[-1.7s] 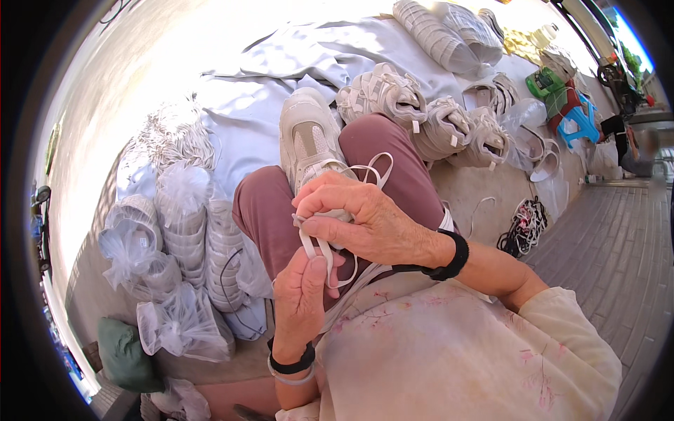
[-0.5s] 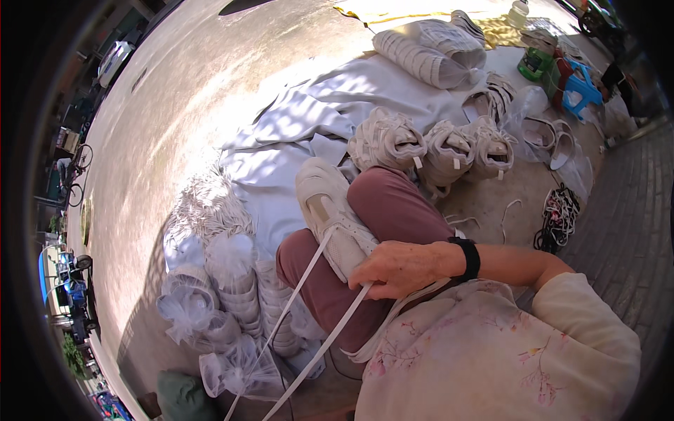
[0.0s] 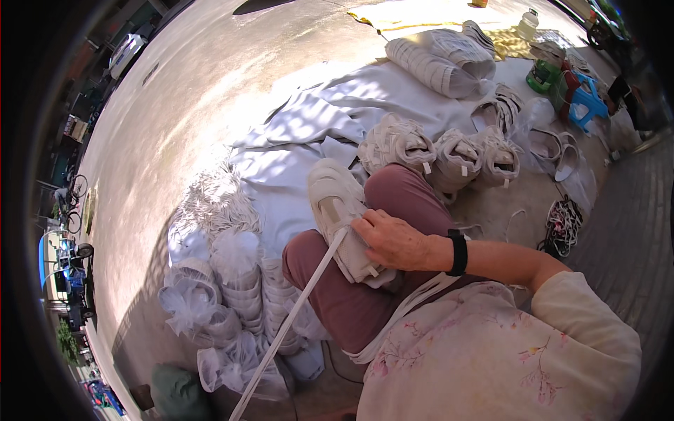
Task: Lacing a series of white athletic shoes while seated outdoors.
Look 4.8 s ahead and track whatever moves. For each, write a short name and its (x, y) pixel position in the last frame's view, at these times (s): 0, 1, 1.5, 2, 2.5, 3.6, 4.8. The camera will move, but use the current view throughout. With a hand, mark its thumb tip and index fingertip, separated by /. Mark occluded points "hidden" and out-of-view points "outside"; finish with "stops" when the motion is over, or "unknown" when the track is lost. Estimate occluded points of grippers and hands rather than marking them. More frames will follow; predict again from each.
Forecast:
flat white shoelace: (305, 293) (324, 266) (337, 261) (358, 216) (353, 215) (348, 220) (334, 236)
left hand: (176, 420)/(175, 413) (351, 265)/(357, 263) (319, 286)/(324, 286) (268, 298)/(263, 285) (356, 270)/(336, 241) (317, 279)/(310, 262) (328, 266)/(331, 262)
right hand: (370, 248)/(358, 228) (346, 264)/(337, 256) (444, 174)/(428, 194) (508, 139)/(498, 120) (381, 263)/(385, 246) (383, 227)/(378, 225) (354, 243)/(351, 237)

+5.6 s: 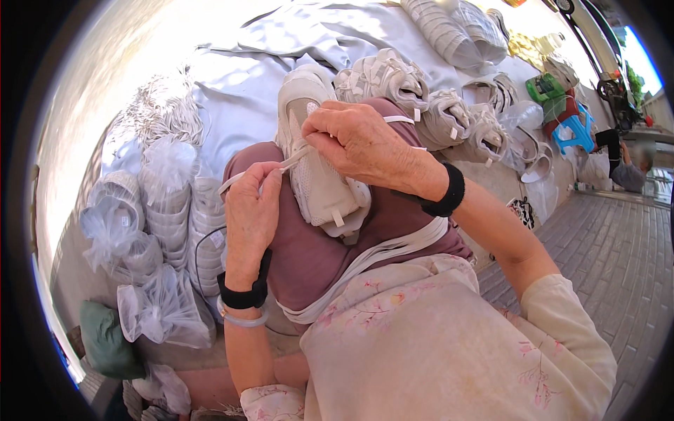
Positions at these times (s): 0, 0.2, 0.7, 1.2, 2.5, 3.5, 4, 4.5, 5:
white mesh athletic shoe: (316, 156) (315, 150) (319, 152) (319, 149) (317, 151) (316, 146) stops
flat white shoelace: (295, 159) (292, 161) (287, 145) (310, 146) (305, 146) (330, 137) (328, 133) (320, 137) (319, 144)
left hand: (276, 170)/(276, 167) (283, 171)/(283, 169) (280, 167)/(277, 167) (277, 145)/(278, 150) (282, 150)/(282, 155) (317, 162)/(295, 151) (324, 155)/(302, 148) (321, 147)/(300, 143) (314, 159)/(306, 158)
right hand: (313, 139)/(312, 134) (317, 162)/(318, 154) (306, 141)/(305, 133) (351, 145)/(347, 142) (334, 143)/(339, 137) (339, 187)/(340, 146) (340, 161)/(343, 128) (348, 154)/(335, 135) (349, 167)/(341, 154)

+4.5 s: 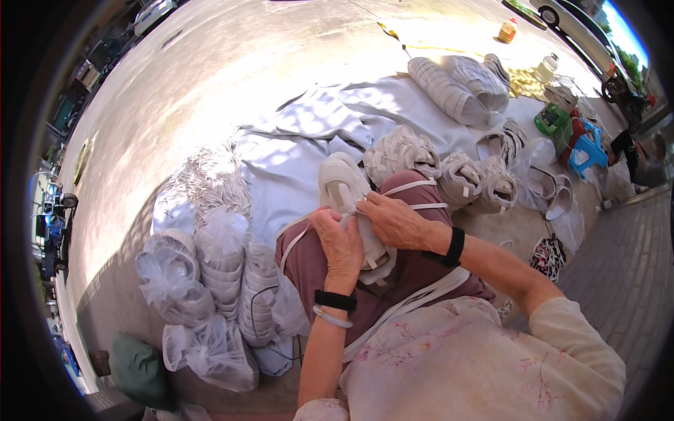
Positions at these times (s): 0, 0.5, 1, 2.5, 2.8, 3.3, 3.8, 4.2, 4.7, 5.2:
flat white shoelace: (352, 212) (351, 217) (358, 219) (351, 213) (352, 215) (345, 223) (342, 222) (342, 225) (346, 222) (330, 232)
left hand: (353, 219)/(337, 217) (348, 229)/(342, 229) (358, 231)/(350, 227) (350, 229)/(344, 221) (338, 242)/(322, 224) (340, 240)/(330, 220) (330, 236)/(334, 218) (331, 235)/(336, 221) (327, 230)/(324, 214) (339, 240)/(337, 233)
right hand: (374, 223)/(363, 209) (376, 233)/(368, 223) (375, 237)/(370, 226) (364, 228)/(357, 221) (357, 315)/(359, 308) (347, 233)/(353, 226) (345, 229)/(350, 221) (347, 232)/(350, 225) (354, 240)/(361, 235) (326, 225)/(333, 230)

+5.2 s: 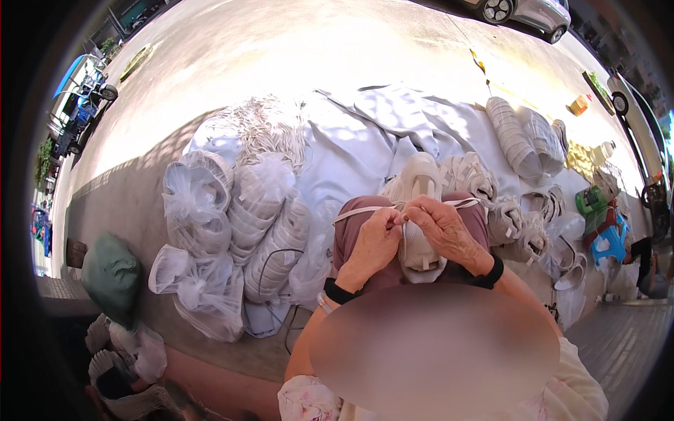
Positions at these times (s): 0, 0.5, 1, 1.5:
flat white shoelace: (402, 218) (477, 259) (460, 274) (445, 273)
left hand: (401, 229)/(400, 222) (432, 208)/(452, 228) (504, 355)/(491, 365) (393, 223)/(393, 225)
right hand: (413, 208)/(413, 216) (607, 391)/(586, 385) (450, 246)/(440, 271) (449, 288)/(446, 306)

